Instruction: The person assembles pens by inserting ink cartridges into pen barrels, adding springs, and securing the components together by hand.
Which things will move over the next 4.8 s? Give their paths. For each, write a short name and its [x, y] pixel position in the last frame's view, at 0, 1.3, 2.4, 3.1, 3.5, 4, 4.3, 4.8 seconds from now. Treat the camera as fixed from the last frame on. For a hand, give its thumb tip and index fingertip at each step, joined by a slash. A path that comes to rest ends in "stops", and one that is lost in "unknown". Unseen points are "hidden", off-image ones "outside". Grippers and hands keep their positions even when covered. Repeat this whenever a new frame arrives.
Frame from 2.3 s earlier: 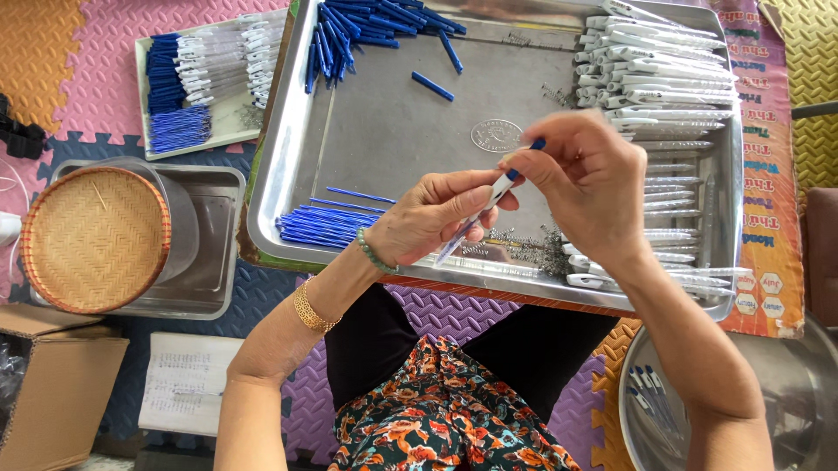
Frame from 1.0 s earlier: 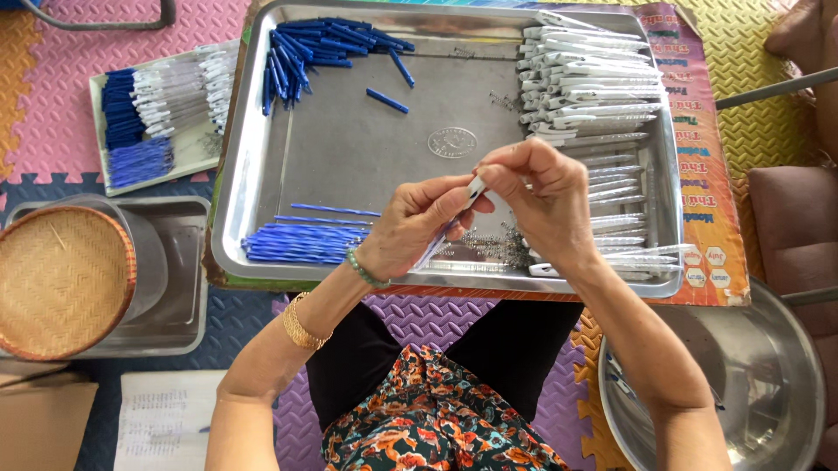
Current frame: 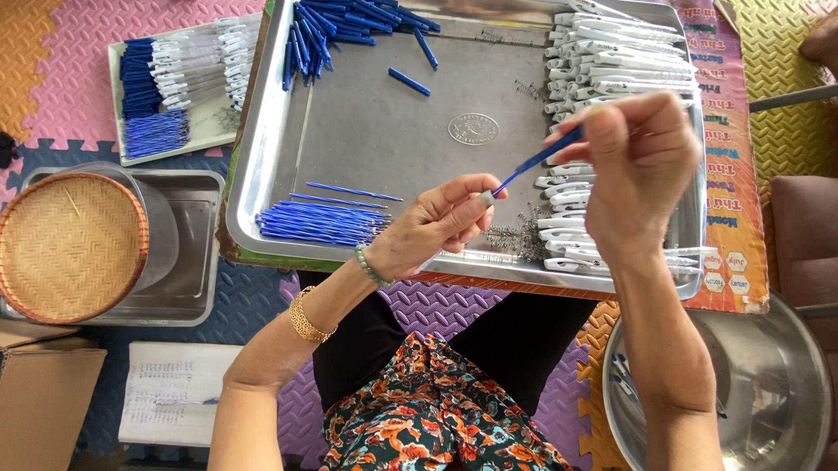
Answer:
white pen barrel: [461, 222] [467, 212] [456, 229] [458, 225] [543, 213] [779, 371] [639, 392] hidden
blue pen plunger: [550, 149] [523, 164] [507, 179] hidden hidden hidden hidden hidden
blue ink cartridge: [354, 191] [354, 191] [354, 191] [354, 191] [354, 191] [354, 191] [354, 191] [359, 175]
left hand: [480, 202]/[505, 197] [481, 209]/[503, 174] [472, 208]/[499, 185] [473, 192]/[499, 171] [560, 201]/[571, 144] [491, 142]/[535, 160] [395, 112]/[401, 98] [356, 187]/[347, 188]
right hand: [598, 111]/[601, 122] [552, 118]/[573, 140] [517, 156]/[518, 152] [503, 187]/[494, 175] [527, 241]/[570, 180] outside/[822, 335] [643, 407]/[643, 404] [610, 257]/[587, 230]

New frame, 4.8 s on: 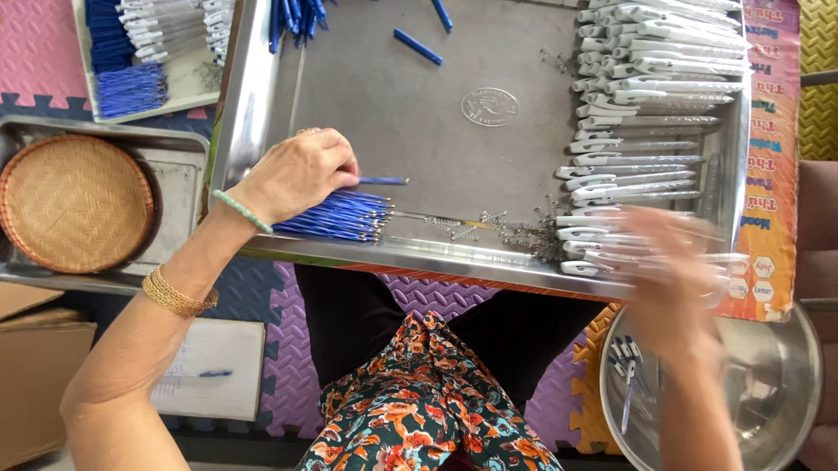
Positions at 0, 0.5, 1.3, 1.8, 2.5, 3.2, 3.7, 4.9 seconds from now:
blue ink cartridge: [364, 181] [364, 187] [396, 206] [380, 183] [358, 152] [400, 155] [339, 84] hidden
small metal spring: hidden [450, 222] [461, 211] [417, 199] [420, 163] hidden hidden hidden
white pen barrel: hidden hidden hidden hidden [628, 160] [510, 171] [422, 153] [372, 100]
blue pen plunger: [418, 46] [418, 46] [418, 46] [418, 46] [418, 46] [418, 46] [418, 46] [455, 42]
left hand: [358, 179]/[348, 180] [373, 186]/[375, 180] [395, 197]/[402, 197] [386, 193]/[407, 199] [385, 167]/[407, 154] [396, 139]/[430, 145] [329, 69]/outside [396, 106]/[402, 56]
right hand: [632, 268]/[612, 240] [452, 232]/[456, 219] [462, 217]/[464, 209] [420, 207]/[426, 192] [600, 174]/[610, 154] [482, 178]/[481, 149] [413, 159]/[414, 143] [441, 66]/outside

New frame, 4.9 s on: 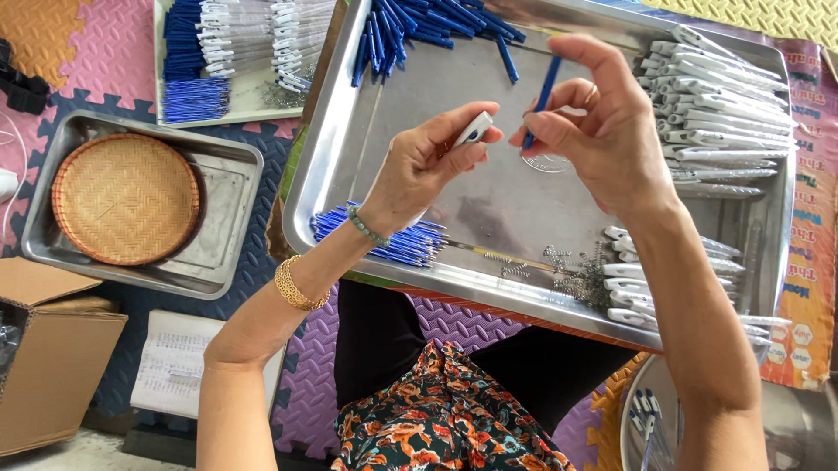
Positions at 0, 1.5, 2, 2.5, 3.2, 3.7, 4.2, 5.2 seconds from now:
white pen barrel: [458, 144] [498, 208] [501, 209] [503, 211] [501, 215] [503, 221] [508, 226] [543, 245]
blue pen plunger: [542, 101] [588, 150] [588, 153] [585, 159] [590, 160] [586, 169] [585, 176] [607, 218]
left hand: [482, 152]/[491, 108] [516, 197]/[546, 162] [516, 199]/[547, 165] [516, 204]/[546, 165] [511, 205]/[544, 165] [510, 210]/[545, 173] [514, 215]/[547, 179] [562, 232]/[591, 206]
right hand: [529, 122]/[550, 48] [577, 136]/[595, 130] [571, 135]/[599, 143] [571, 139]/[597, 150] [593, 142]/[598, 134] [590, 147]/[593, 152] [575, 161]/[608, 152] [609, 202]/[601, 202]

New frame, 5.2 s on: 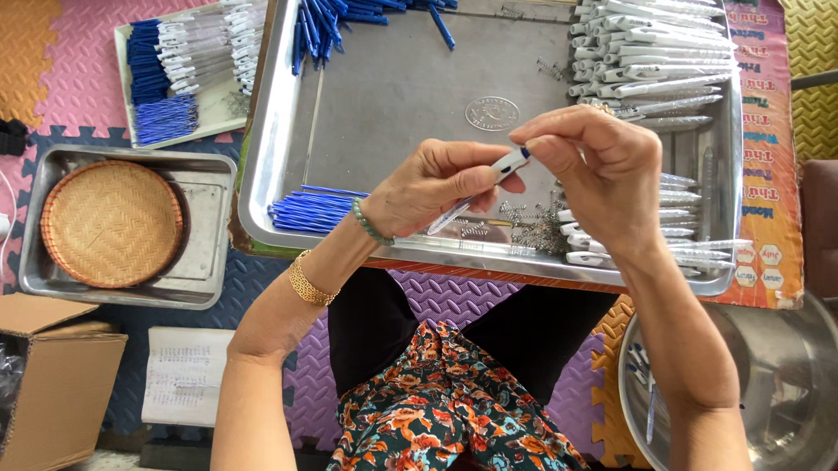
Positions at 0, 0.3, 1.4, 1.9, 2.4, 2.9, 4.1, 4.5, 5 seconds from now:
white pen barrel: [477, 191] [479, 189] [506, 208] [515, 228] [521, 222] [513, 217] [586, 299] [586, 286] hidden
left hand: [493, 175]/[520, 147] [496, 180]/[521, 153] [513, 196]/[543, 178] [528, 212]/[558, 205] [527, 215]/[557, 201] [526, 200]/[550, 181] [608, 288]/[627, 306] [601, 271]/[620, 289] [441, 104]/[444, 97]
right hand: [526, 135]/[522, 138] [530, 127]/[534, 139] [569, 176]/[562, 140] [583, 182]/[576, 176] [570, 184]/[572, 186] [565, 209]/[569, 154] [682, 284]/[659, 259] [668, 267]/[634, 240] [710, 358]/[712, 353]

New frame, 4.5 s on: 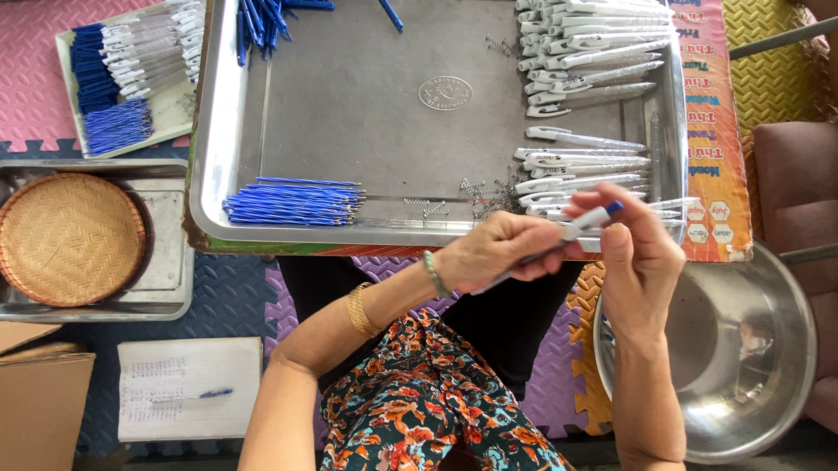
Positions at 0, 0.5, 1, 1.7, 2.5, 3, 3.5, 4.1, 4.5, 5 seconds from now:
small metal spring: hidden hidden [421, 199] [368, 125] [405, 154] [407, 154] [399, 125] [383, 118] [399, 78] hidden
blue ink cartridge: hidden hidden hidden hidden [360, 158] [366, 150] [352, 86] [338, 74] [331, 21] [336, 36]
white pen barrel: hidden hidden hidden hidden hidden hidden hidden [598, 92] [481, 120] [438, 127]
left hand: [557, 237]/[578, 254] [392, 86]/[395, 79] [416, 197]/[408, 192] [365, 130]/[360, 123] [347, 156]/[346, 161] [351, 143]/[346, 148] [358, 101]/[360, 65] [369, 95]/[377, 84] [376, 48]/[384, 34] [384, 67]/[389, 49]
right hand: [615, 224]/[585, 203] [679, 321]/[681, 315] [795, 233]/[772, 262] [377, 126]/[371, 120] [413, 155]/[407, 149] [409, 155]/[406, 149] [400, 139]/[402, 128] [586, 109]/[586, 82] [459, 128]/[462, 104] [410, 132]/[414, 107]

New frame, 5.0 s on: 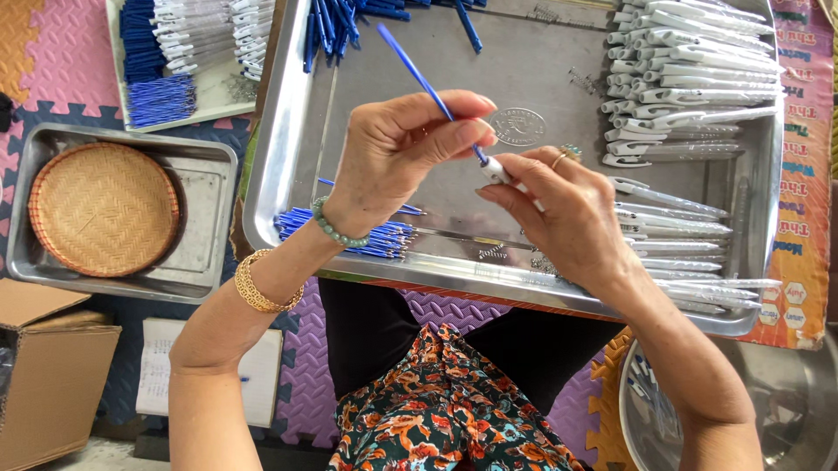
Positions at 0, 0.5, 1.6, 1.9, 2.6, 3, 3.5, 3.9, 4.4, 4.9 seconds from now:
white pen barrel: [517, 190] [455, 145] [441, 186] [446, 196] [452, 206] [455, 210] [459, 216] [459, 217] [461, 212] [629, 251]
blue pen plunger: [469, 27] [469, 27] [526, 89] [536, 109] [560, 127] [552, 133] [552, 151] [551, 152] [534, 158] hidden
left hand: [480, 134]/[486, 112] [473, 169]/[469, 98] [448, 192]/[472, 135] [451, 203]/[481, 148] [460, 210]/[496, 162] [461, 214]/[497, 167] [462, 221]/[498, 174] [464, 222]/[499, 176] [469, 219]/[505, 171] [585, 277]/[618, 271]
right hand: [485, 189]/[494, 165] [499, 115]/[480, 124] [540, 73]/[531, 76] [551, 93]/[544, 103] [581, 110]/[572, 117] [563, 124]/[554, 133] [546, 149]/[548, 148] [543, 147]/[555, 146] [547, 147]/[545, 143] [631, 242]/[600, 236]

